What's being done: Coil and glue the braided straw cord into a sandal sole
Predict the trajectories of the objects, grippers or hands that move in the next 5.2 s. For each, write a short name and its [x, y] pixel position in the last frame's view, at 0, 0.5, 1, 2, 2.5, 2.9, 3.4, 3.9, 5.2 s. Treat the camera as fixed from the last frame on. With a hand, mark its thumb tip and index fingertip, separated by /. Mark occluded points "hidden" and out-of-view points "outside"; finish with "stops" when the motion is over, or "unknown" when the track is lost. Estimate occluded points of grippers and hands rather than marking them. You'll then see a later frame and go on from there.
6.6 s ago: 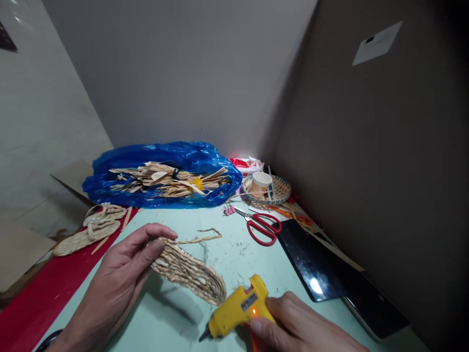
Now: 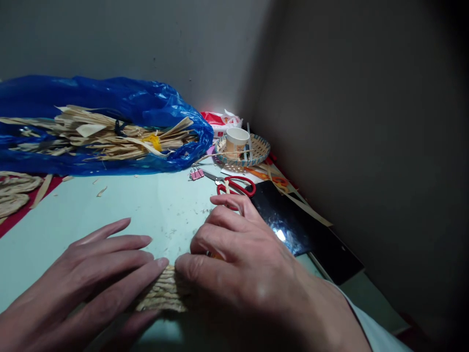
braided straw sandal sole: [169, 290] [167, 289] [150, 281] [151, 256] [119, 293] [110, 308] [129, 282] [127, 261] [145, 335]
right hand: [191, 261]/[196, 288] [190, 263]/[189, 286] [174, 285]/[171, 276] [181, 273]/[182, 251] [166, 304]/[165, 277] [165, 313]/[162, 293] [164, 296]/[167, 273] [158, 305]/[154, 249] [127, 303]/[172, 312]

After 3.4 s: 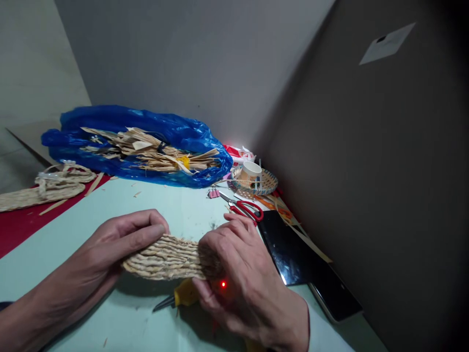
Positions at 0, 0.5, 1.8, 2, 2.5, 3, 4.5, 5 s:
braided straw sandal sole: [173, 259] [170, 245] [182, 301] [180, 295] [175, 291] [169, 260] [204, 249] [198, 264]
left hand: [167, 227]/[163, 240] [165, 222]/[158, 236] [184, 251]/[172, 278] [185, 251]/[175, 275] [185, 252]/[176, 275] [161, 219]/[155, 230] unknown
right hand: [197, 276]/[199, 259] [190, 284]/[192, 239] [186, 263]/[200, 292] [185, 265]/[201, 292] [198, 283]/[205, 299] [232, 229]/[233, 249] [229, 235]/[216, 232] [211, 242]/[209, 254]

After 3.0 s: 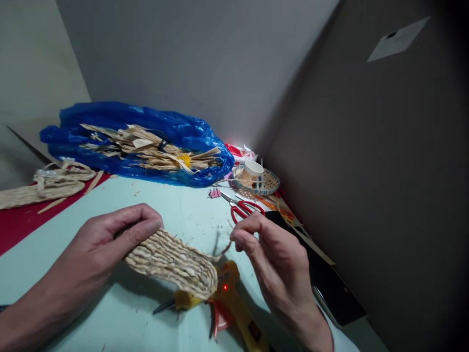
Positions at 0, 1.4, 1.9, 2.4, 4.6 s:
braided straw sandal sole: [170, 262] [207, 253] [201, 267] [176, 233] [192, 230]
right hand: [235, 231]/[237, 252] [233, 237]/[219, 234] [213, 245]/[212, 257] [277, 208]/[273, 229] [215, 236]/[206, 237]

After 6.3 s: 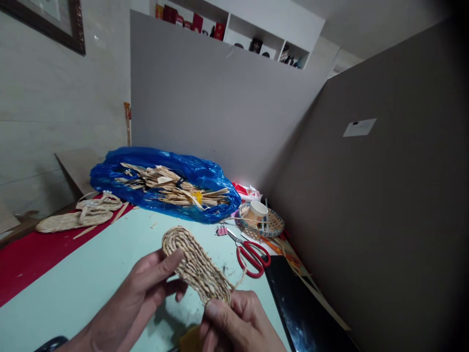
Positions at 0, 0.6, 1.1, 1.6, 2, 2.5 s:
braided straw sandal sole: [196, 267] [199, 262] [212, 291] [197, 297] [210, 321] [213, 324]
left hand: [190, 247]/[190, 261] [165, 218]/[175, 231] [203, 287]/[216, 285] [197, 277]/[189, 287] [199, 308]/[194, 318] [213, 312]/[204, 314]
right hand: [203, 291]/[204, 337] [211, 285]/[213, 327] [201, 306]/[228, 326] [233, 273]/[231, 281] [224, 295]/[229, 310] [226, 303]/[230, 318]

